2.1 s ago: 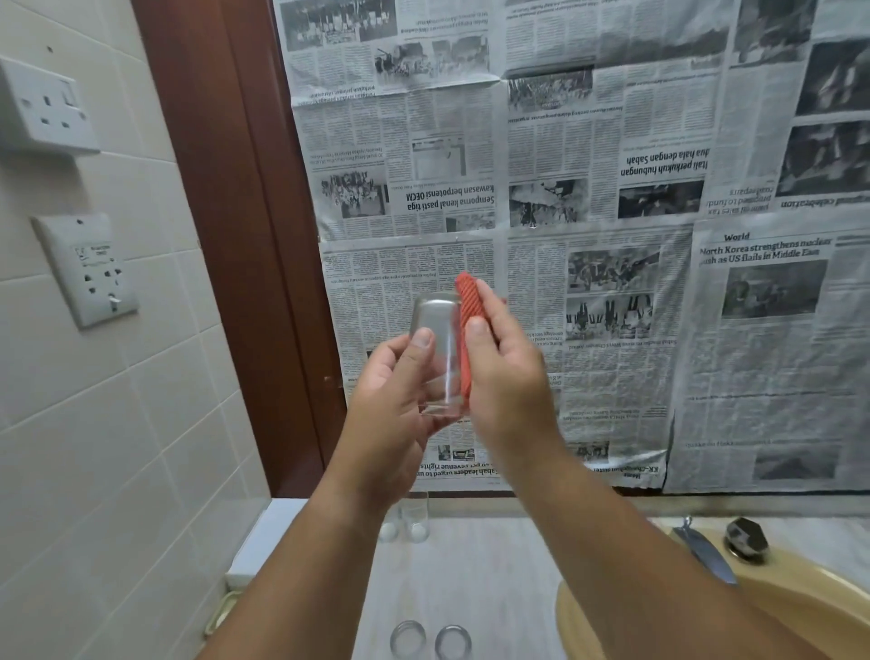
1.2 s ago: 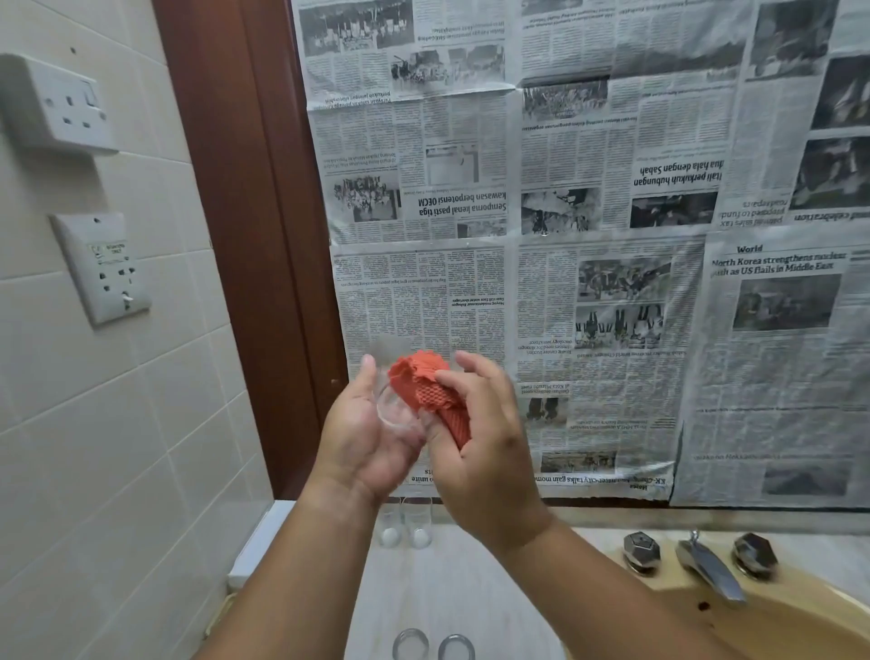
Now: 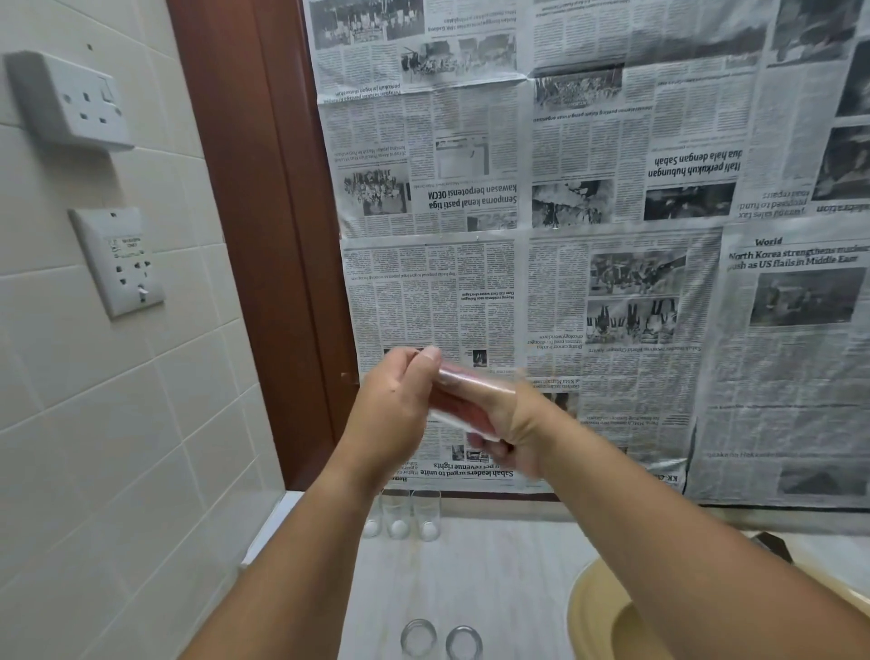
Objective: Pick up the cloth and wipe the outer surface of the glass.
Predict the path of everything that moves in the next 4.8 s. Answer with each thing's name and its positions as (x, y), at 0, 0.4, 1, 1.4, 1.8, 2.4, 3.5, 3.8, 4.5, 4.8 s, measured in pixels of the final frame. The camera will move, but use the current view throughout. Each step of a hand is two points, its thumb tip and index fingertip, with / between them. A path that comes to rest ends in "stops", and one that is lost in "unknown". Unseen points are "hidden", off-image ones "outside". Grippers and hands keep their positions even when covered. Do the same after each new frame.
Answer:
orange-red cloth: (462, 406) (449, 403) (455, 404) (456, 402) (458, 428) (458, 430) (445, 432) (427, 426) (439, 411) (450, 437)
clear drinking glass: (469, 399) (456, 413) (461, 419) (463, 420) (463, 418) (464, 422) (449, 430) (437, 432) (445, 427) (445, 431)
left hand: (432, 347)/(436, 377) (421, 343)/(442, 407) (428, 348)/(444, 419) (429, 370)/(441, 407) (430, 361)/(429, 396) (429, 362)/(432, 409) (414, 368)/(432, 412) (410, 391)/(411, 427) (410, 364)/(436, 433) (415, 380)/(414, 420)
right hand: (431, 368)/(440, 410) (436, 411)/(493, 401) (437, 416)/(497, 411) (437, 403)/(461, 416) (429, 385)/(423, 401) (428, 394)/(423, 418) (421, 409)/(432, 426) (423, 444)/(452, 412) (424, 420)/(473, 411) (426, 411)/(432, 442)

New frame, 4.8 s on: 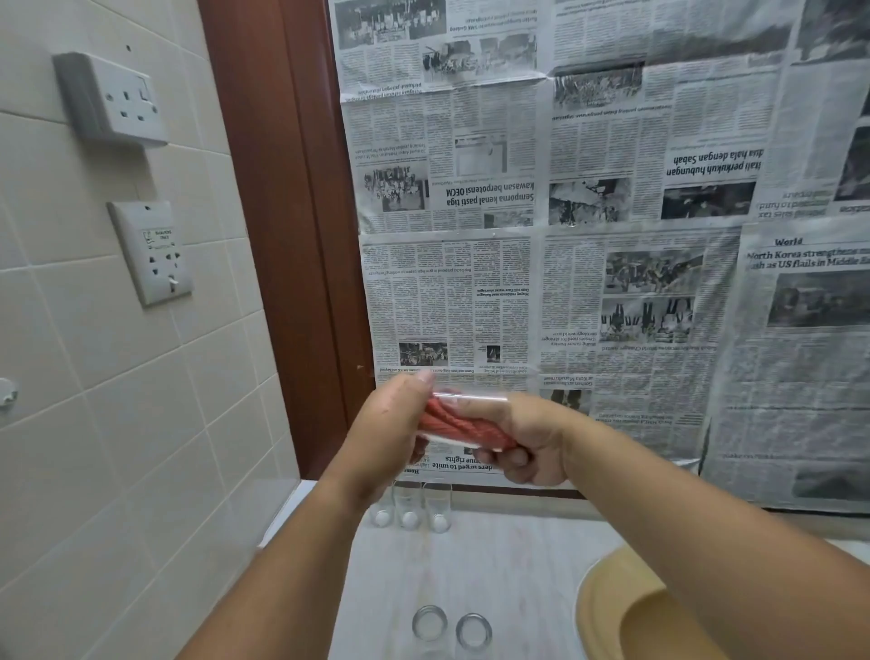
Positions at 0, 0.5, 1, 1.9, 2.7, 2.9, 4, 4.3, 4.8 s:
orange-red cloth: (466, 426) (456, 352) (372, 363) (347, 369) (354, 365) (379, 333) (381, 334) (382, 340) (389, 379)
clear drinking glass: (462, 419) (429, 407) (347, 397) (307, 372) (305, 355) (318, 362) (322, 361) (323, 363) (322, 371)
left hand: (434, 369)/(432, 408) (432, 394)/(440, 355) (329, 352)/(398, 350) (329, 343)/(357, 348) (332, 331)/(350, 341) (342, 334)/(372, 346) (345, 337)/(372, 345) (345, 339)/(368, 350) (353, 336)/(380, 348)
right hand: (444, 400)/(448, 430) (462, 349)/(457, 327) (376, 375)/(368, 343) (346, 379)/(360, 342) (352, 371)/(367, 336) (378, 335)/(397, 306) (379, 337)/(399, 306) (377, 344)/(396, 314) (397, 356)/(383, 345)

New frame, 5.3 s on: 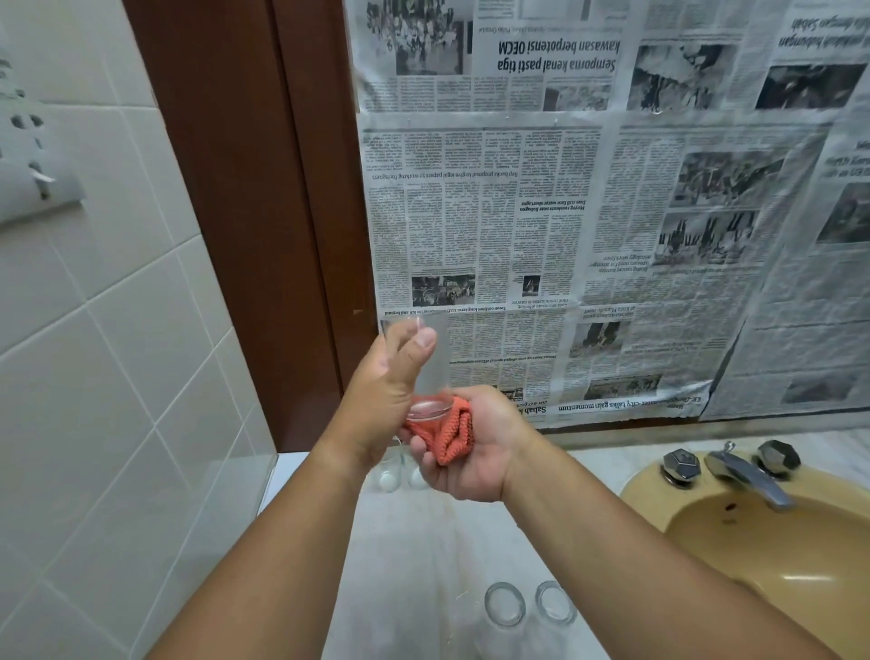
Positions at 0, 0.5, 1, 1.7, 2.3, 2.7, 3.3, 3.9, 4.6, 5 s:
orange-red cloth: (446, 431) (460, 475) (445, 506) (460, 499) (528, 540) (496, 528) (606, 401) (738, 261) (786, 296) (813, 258)
clear drinking glass: (419, 370) (393, 443) (389, 478) (389, 470) (395, 494) (395, 494) hidden hidden hidden hidden
clear drinking glass: (502, 619) (502, 619) (502, 619) (502, 619) (503, 617) (523, 557) (572, 404) (702, 340) (756, 333) (757, 317)
left hand: (433, 323)/(435, 320) (415, 444)/(388, 425) (406, 498)/(377, 475) (406, 491)/(379, 459) (513, 650)/(509, 592) (536, 562)/(541, 544) (572, 359)/(547, 382) (690, 291)/(699, 317) (794, 274)/(703, 287) (791, 261)/(712, 276)
right hand: (425, 399)/(400, 421) (458, 444)/(434, 465) (443, 476)/(431, 489) (453, 472)/(449, 480) (527, 504)/(520, 511) (507, 531)/(485, 506) (619, 405)/(604, 348) (773, 266)/(759, 202) (814, 303)/(801, 224) (834, 264)/(839, 169)

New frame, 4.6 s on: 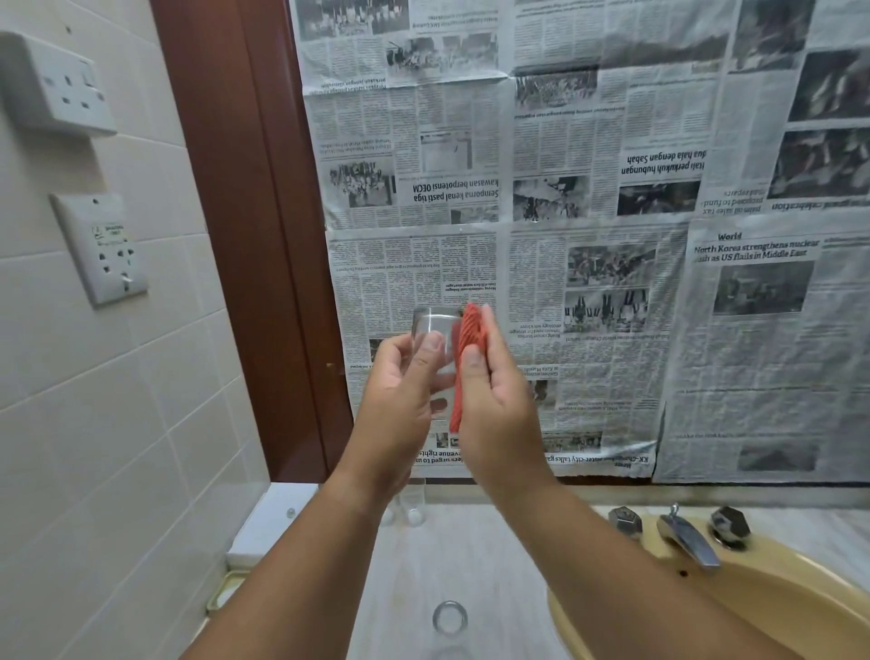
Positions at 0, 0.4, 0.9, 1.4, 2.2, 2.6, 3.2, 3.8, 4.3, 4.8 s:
orange-red cloth: (466, 343) (463, 322) (459, 299) (442, 334) (447, 331) (440, 336) (455, 299) (455, 307) (452, 288) (434, 329)
clear drinking glass: (435, 362) (432, 353) (430, 343) (415, 333) (418, 332) (415, 327) (425, 335) (424, 334) (422, 328) (406, 327)
left hand: (435, 329)/(438, 339) (432, 322)/(439, 332) (437, 310)/(441, 320) (424, 302)/(406, 305) (425, 299)/(406, 310) (421, 300)/(406, 302) (436, 303)/(439, 309) (424, 308)/(430, 309) (424, 294)/(433, 303) (417, 292)/(402, 298)
right hand: (470, 346)/(481, 303) (466, 324)/(476, 275) (467, 299)/(470, 254) (446, 331)/(450, 282) (452, 328)/(456, 282) (445, 335)/(450, 286) (460, 299)/(466, 253) (460, 306)/(466, 264) (458, 288)/(467, 241) (436, 326)/(440, 274)

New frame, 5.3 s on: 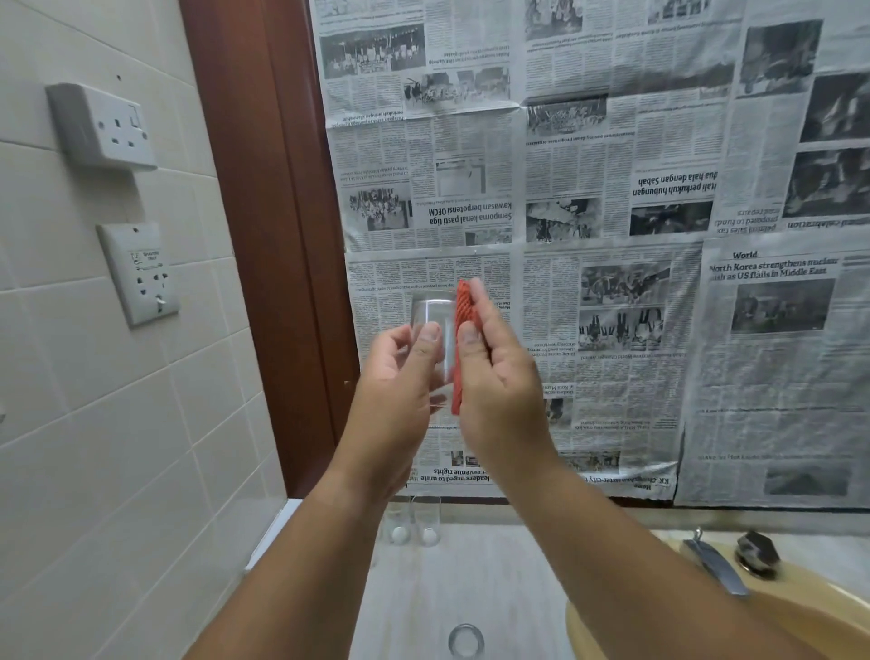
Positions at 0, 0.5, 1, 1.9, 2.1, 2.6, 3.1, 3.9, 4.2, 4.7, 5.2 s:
orange-red cloth: (462, 324) (466, 303) (458, 346) (484, 362) (468, 379) (473, 399) (401, 414) (456, 403) (456, 424) (449, 414) (457, 402)
clear drinking glass: (434, 350) (438, 348) (430, 348) (456, 376) (442, 368) (420, 421) (409, 444) (450, 420) (456, 419) stops
left hand: (433, 326)/(437, 331) (438, 311)/(456, 326) (442, 316)/(429, 317) (445, 335)/(478, 353) (432, 323)/(466, 354) (441, 392)/(448, 396) (388, 373)/(436, 396) (438, 378)/(447, 403) (432, 366)/(431, 402) (431, 366)/(431, 410) (432, 360)/(437, 411)
right hand: (463, 324)/(470, 277) (471, 300)/(477, 255) (462, 343)/(466, 296) (496, 331)/(482, 306) (470, 337)/(435, 348) (476, 369)/(464, 374) (410, 426)/(386, 401) (434, 412)/(470, 403) (432, 398)/(433, 419) (444, 394)/(450, 424) (448, 396)/(470, 414)

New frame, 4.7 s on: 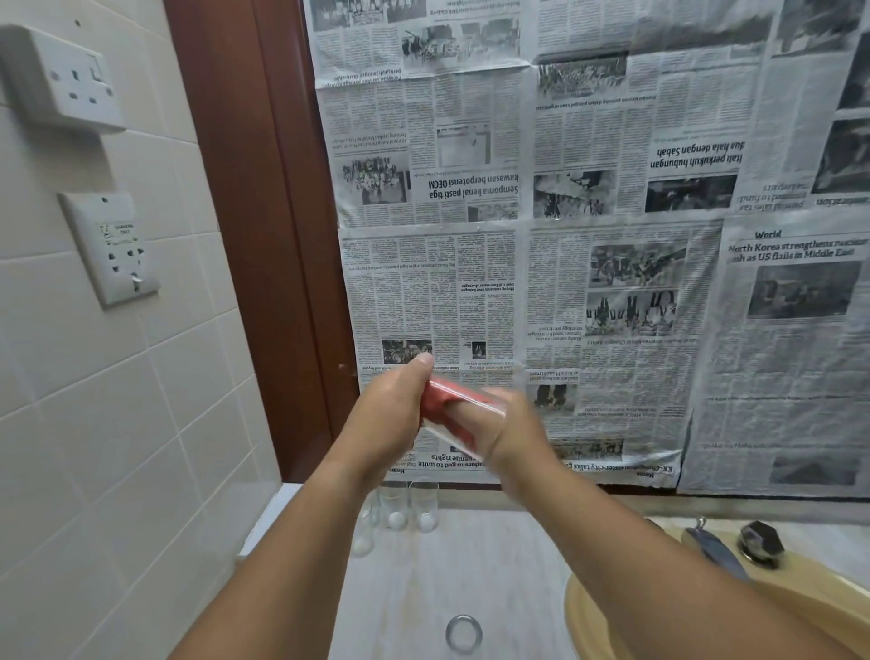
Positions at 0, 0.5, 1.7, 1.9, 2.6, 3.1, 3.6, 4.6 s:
orange-red cloth: (449, 406) (458, 393) (448, 405) (456, 399) (449, 421) (470, 430) (444, 371) (463, 350)
clear drinking glass: (461, 415) (462, 414) (458, 423) (460, 416) (460, 424) (452, 411) (425, 416) (426, 390)
left hand: (430, 354)/(429, 401) (431, 347)/(436, 403) (435, 357)/(449, 409) (439, 352)/(439, 398) (440, 367)/(438, 407) (427, 356)/(428, 397) (426, 349)/(466, 360) (409, 335)/(428, 351)
right hand: (444, 384)/(450, 416) (449, 387)/(472, 405) (442, 408)/(473, 418) (449, 383)/(472, 403) (441, 396)/(446, 425) (454, 398)/(446, 445) (438, 381)/(433, 332) (462, 345)/(471, 301)

